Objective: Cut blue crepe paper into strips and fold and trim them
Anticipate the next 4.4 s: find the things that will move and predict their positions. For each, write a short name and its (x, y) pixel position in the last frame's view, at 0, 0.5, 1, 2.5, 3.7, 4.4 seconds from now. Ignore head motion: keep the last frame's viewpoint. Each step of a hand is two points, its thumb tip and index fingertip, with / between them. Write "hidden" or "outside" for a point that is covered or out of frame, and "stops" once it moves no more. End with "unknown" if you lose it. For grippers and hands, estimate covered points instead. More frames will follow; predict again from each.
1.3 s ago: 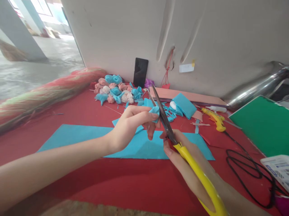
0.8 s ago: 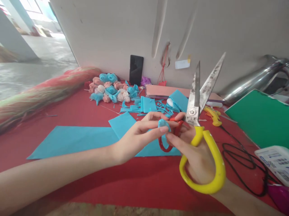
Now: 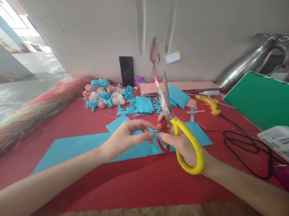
scissors with yellow and red handles: (168, 116) (159, 124) (165, 124) (147, 140) stops
small folded blue crepe paper piece: (154, 134) (150, 140) (148, 142) (126, 115) (127, 117) (131, 118)
left hand: (156, 134)/(158, 132) (147, 144)/(151, 147) (150, 147)/(151, 159) (127, 114)/(127, 121) (129, 117)/(130, 126) (133, 119)/(132, 131)
right hand: (156, 134)/(159, 123) (150, 137)/(151, 133) (149, 140)/(155, 131) (149, 147)/(135, 150) (149, 149)/(135, 153) (148, 145)/(143, 156)

